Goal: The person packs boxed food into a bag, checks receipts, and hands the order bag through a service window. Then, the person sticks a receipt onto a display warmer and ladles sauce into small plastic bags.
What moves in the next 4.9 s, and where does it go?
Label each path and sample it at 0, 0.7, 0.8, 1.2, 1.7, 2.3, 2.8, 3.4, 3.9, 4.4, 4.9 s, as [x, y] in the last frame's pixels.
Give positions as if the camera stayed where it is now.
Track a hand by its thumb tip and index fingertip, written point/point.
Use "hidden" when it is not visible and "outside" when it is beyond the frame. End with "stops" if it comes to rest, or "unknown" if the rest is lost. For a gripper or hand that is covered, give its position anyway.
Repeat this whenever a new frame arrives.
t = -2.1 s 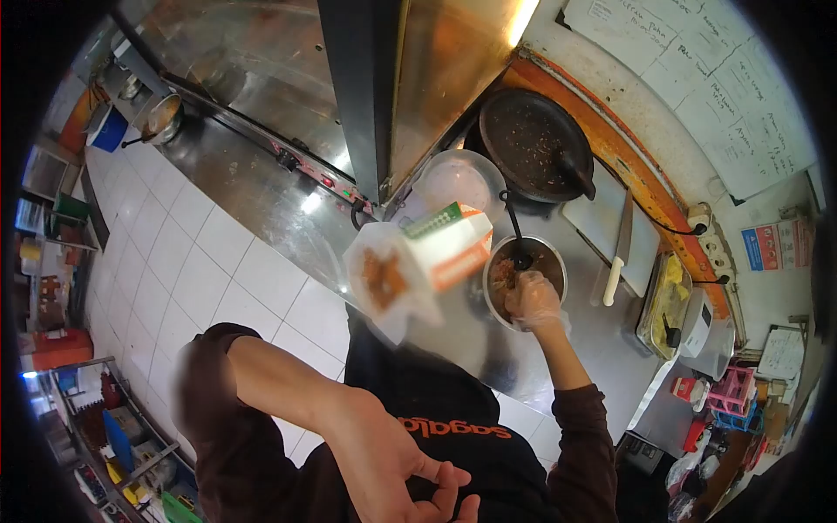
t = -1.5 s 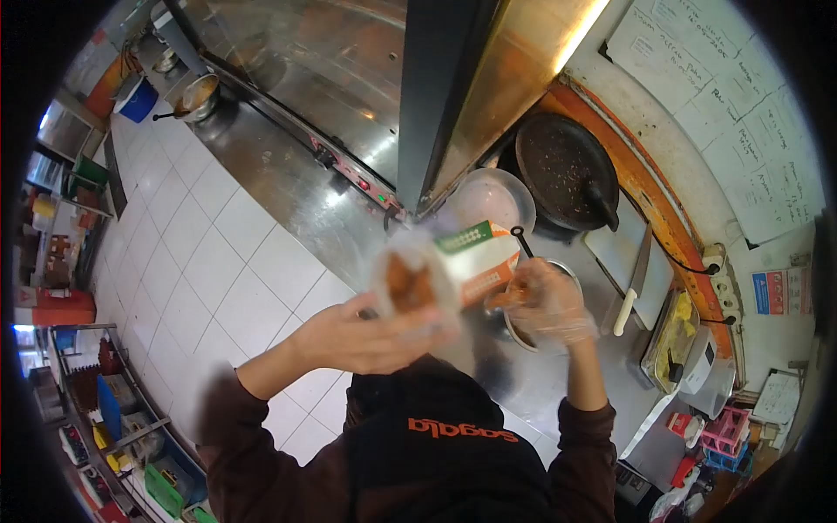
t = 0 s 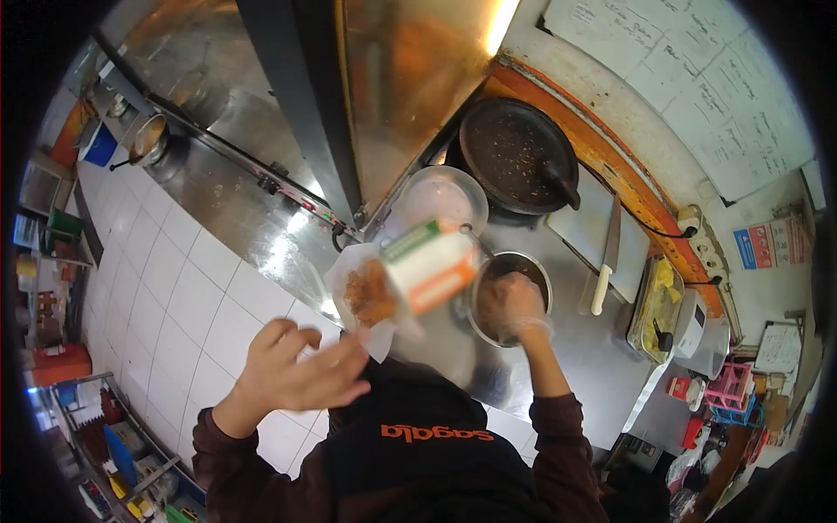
green, white and orange takeaway box: [396, 281] [396, 281] [396, 281] [396, 281] [396, 281] [396, 281] [396, 281] [396, 281] [396, 281] [397, 299] [522, 400]
steel mixing bowl with black ladle: [510, 298] [510, 298] [510, 298] [510, 298] [510, 298] [509, 299] [425, 346] [173, 168] [166, 159] stops
fried chicken pieces: [498, 294] [360, 290] [363, 281] [371, 296] [371, 296] [371, 296] [371, 296] [371, 296] [371, 296] [372, 319] [503, 412]
left hand: [351, 369]/[361, 353] [363, 390]/[362, 380] [377, 391]/[377, 380] [524, 362]/[526, 331] [535, 281]/[551, 238] [485, 319]/[499, 263] [256, 340]/[253, 324] [229, 379]/[234, 372] [221, 292]/[220, 290] [334, 299]/[348, 292] [239, 236]/[236, 197]
right hand: [490, 295]/[500, 290] [360, 303]/[357, 289] [367, 307]/[378, 296] [535, 286]/[535, 275] [544, 316]/[532, 299] [540, 330]/[537, 337] [496, 352]/[502, 367] [185, 169]/[184, 178] [418, 373]/[424, 365] [395, 346]/[401, 344] [518, 444]/[522, 430]

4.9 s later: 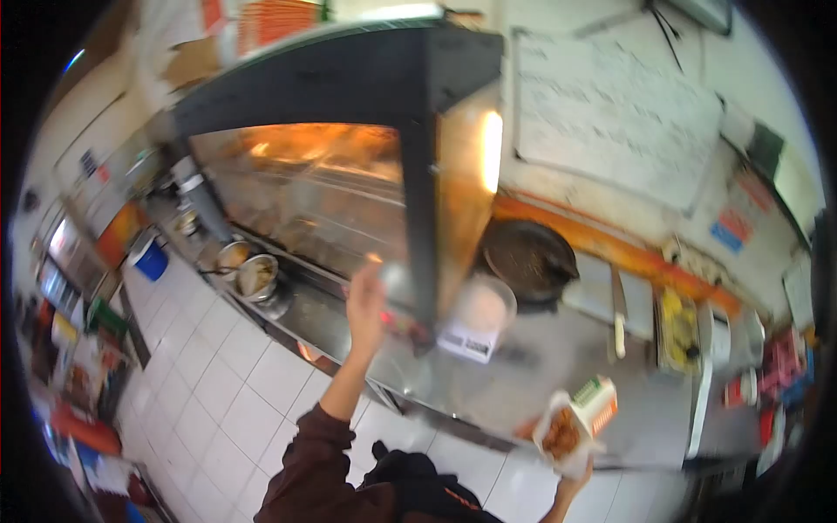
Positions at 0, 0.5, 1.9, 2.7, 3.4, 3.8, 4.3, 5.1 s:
green, white and orange takeaway box: [574, 422] [638, 463] [758, 447] [754, 406] stops
fried chicken pieces: [561, 434] [624, 470] [755, 451] [753, 414] stops
plastic-wrapped cup with receipt: [748, 387] [748, 387] [745, 387] [754, 393] [761, 402] [735, 434] [733, 419] [733, 419]
small red box with label: [732, 392] [732, 392] [744, 394] [754, 395] stops
left hand: [387, 286]/[382, 270] [573, 375]/[577, 358] [750, 384]/[740, 386] [763, 384]/[756, 383] [767, 399]/[762, 396] [745, 426]/[736, 425] [744, 455]/[735, 455] [761, 408]/[755, 412]
right hand: [582, 455]/[582, 445] [625, 498]/[628, 494] [758, 461]/[758, 462] [772, 407]/[772, 407] [772, 402]/[770, 395] [746, 430]/[741, 428] [761, 446]/[751, 449] [767, 416]/[766, 418]

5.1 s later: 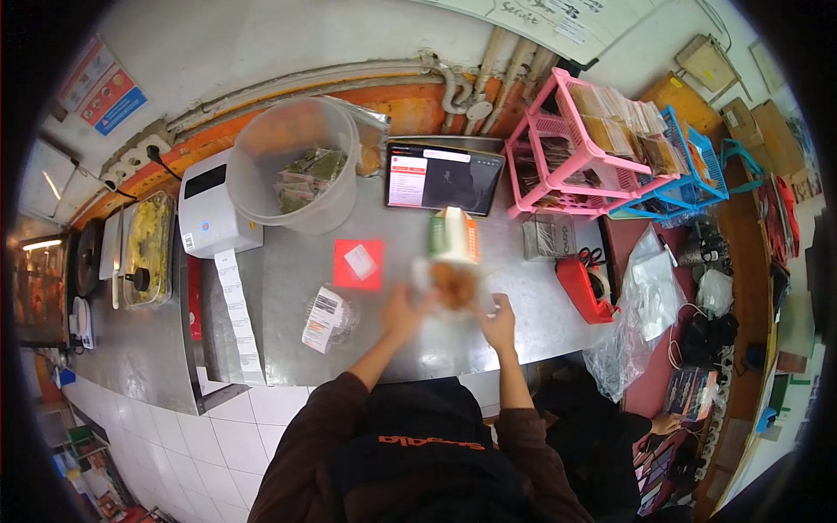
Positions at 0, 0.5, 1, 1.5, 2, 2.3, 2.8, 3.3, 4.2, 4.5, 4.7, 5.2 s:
plastic-wrapped cup with receipt: [328, 319] [328, 319] [327, 317] [395, 325] [398, 328] [395, 334] stops
black pen: hidden hidden [601, 266] [582, 323] [441, 378] [430, 382] [420, 380] [407, 374] [420, 375] [425, 375] [432, 379] [420, 379]
left hand: [424, 291]/[413, 297] [426, 300]/[420, 299] [327, 318]/[308, 302] [381, 342]/[357, 336] [388, 356]/[378, 344] [389, 365]/[388, 356] [395, 364]/[395, 357] [392, 364]/[391, 355] [396, 367]/[394, 360] [394, 369]/[393, 362] stops
right hand: [475, 304]/[489, 302] [487, 303]/[486, 298] [594, 269]/[601, 265] [568, 297]/[567, 308] [415, 358]/[415, 348] [405, 365]/[406, 357] [401, 367]/[403, 361] [390, 362]/[392, 357] [402, 364]/[403, 360] [405, 365]/[406, 362] [409, 367]/[410, 365] [398, 371]/[398, 367]

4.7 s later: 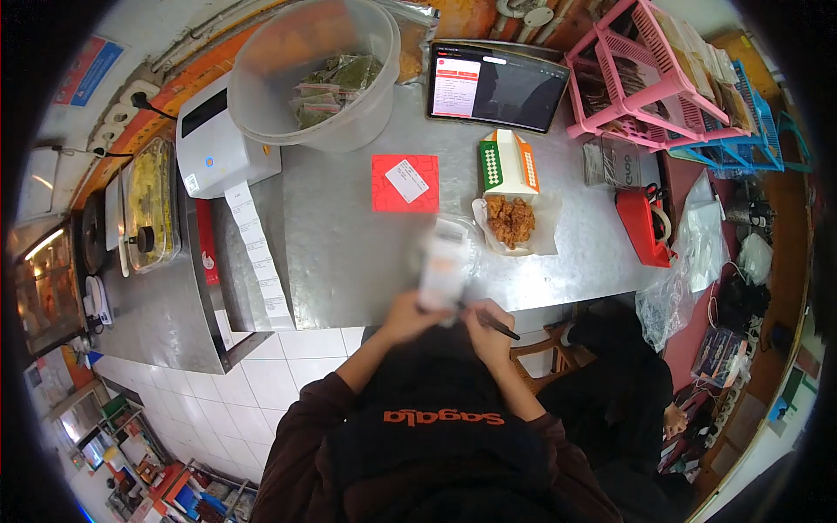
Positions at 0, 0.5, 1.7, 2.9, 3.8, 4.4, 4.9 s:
green, white and orange takeaway box: [510, 199] [510, 199] [510, 199] [559, 192] [533, 260] stops
fried chicken pieces: [510, 221] [510, 221] [510, 221] hidden hidden [533, 232] [538, 240]
black pen: [493, 323] [481, 323] [677, 211] hidden hidden hidden hidden
left hand: [447, 311]/[445, 302] [443, 315]/[443, 304] [465, 290]/[453, 273] [552, 222]/[548, 196] [531, 245]/[545, 235] [520, 317]/[528, 304] [517, 321]/[515, 311]
right hand: [467, 309]/[467, 305] [455, 315]/[454, 309] [659, 204]/[663, 209] [604, 201]/[602, 186] [572, 281]/[564, 270] [566, 293]/[571, 286] [573, 296]/[576, 295]

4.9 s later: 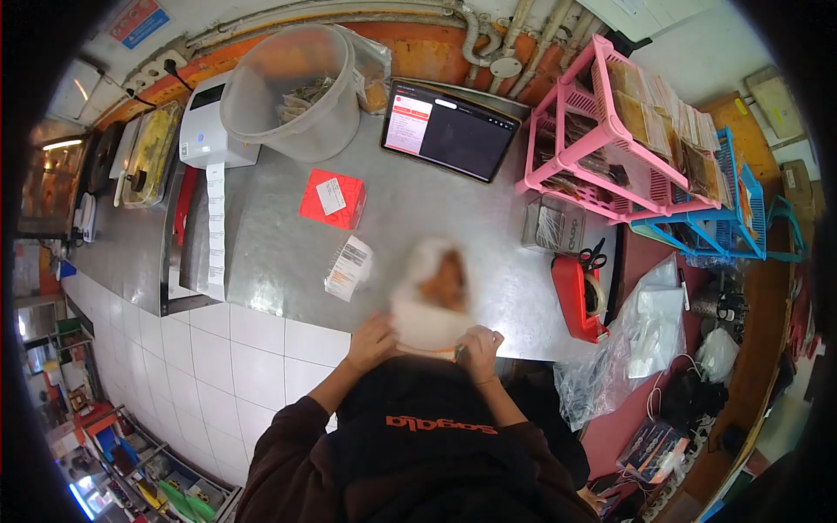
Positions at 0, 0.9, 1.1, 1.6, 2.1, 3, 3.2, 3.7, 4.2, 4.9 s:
green, white and orange takeaway box: [434, 301] [429, 309] [427, 311] [427, 312] [436, 309] [430, 306] [425, 307] [434, 313] [442, 323] [462, 273]
left hand: [400, 350]/[398, 339] [392, 346]/[386, 342] [409, 349]/[393, 324] [430, 298]/[426, 297] [410, 379]/[405, 348] [407, 284]/[404, 284] [406, 285]/[407, 285] [422, 314]/[437, 285] [449, 303]/[453, 299] [319, 285]/[310, 272]
right hand: [463, 342]/[462, 340] [449, 339]/[460, 336] [449, 346]/[451, 344] [438, 355]/[429, 354] [454, 353]/[459, 351] [440, 292]/[456, 284] [441, 291]/[458, 282] [447, 296]/[460, 286] [458, 304]/[470, 298] [452, 308]/[449, 270]

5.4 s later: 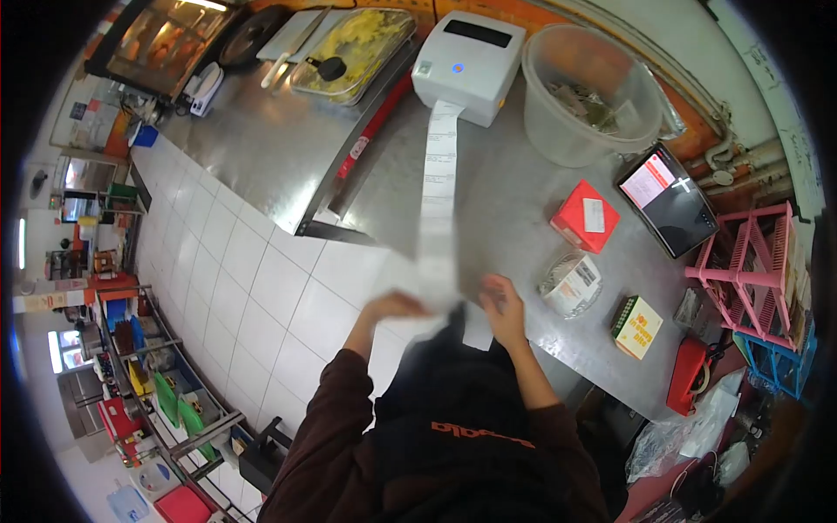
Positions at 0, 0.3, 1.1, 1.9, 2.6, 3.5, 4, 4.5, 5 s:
long white label strip: [438, 209] [428, 223] [425, 221] [443, 221] [490, 234] [410, 255] [407, 242] [432, 217] [479, 195]
small white sticker label: hidden hidden hidden hidden hidden hidden [405, 363] [484, 339] [659, 377]
left hand: [421, 310]/[420, 312] [406, 280]/[416, 285] [424, 219]/[429, 214] [429, 320]/[434, 310] [503, 348]/[506, 343] [405, 376]/[405, 365] [399, 360]/[400, 352] [477, 360]/[480, 351] [663, 349]/[641, 321]
right hand: [481, 296]/[488, 279] [420, 302]/[416, 300] [429, 287]/[431, 271] [442, 319]/[441, 310] [529, 356]/[520, 350] [418, 376]/[416, 368] [412, 372]/[406, 359] [504, 338]/[495, 332] [658, 381]/[658, 374]

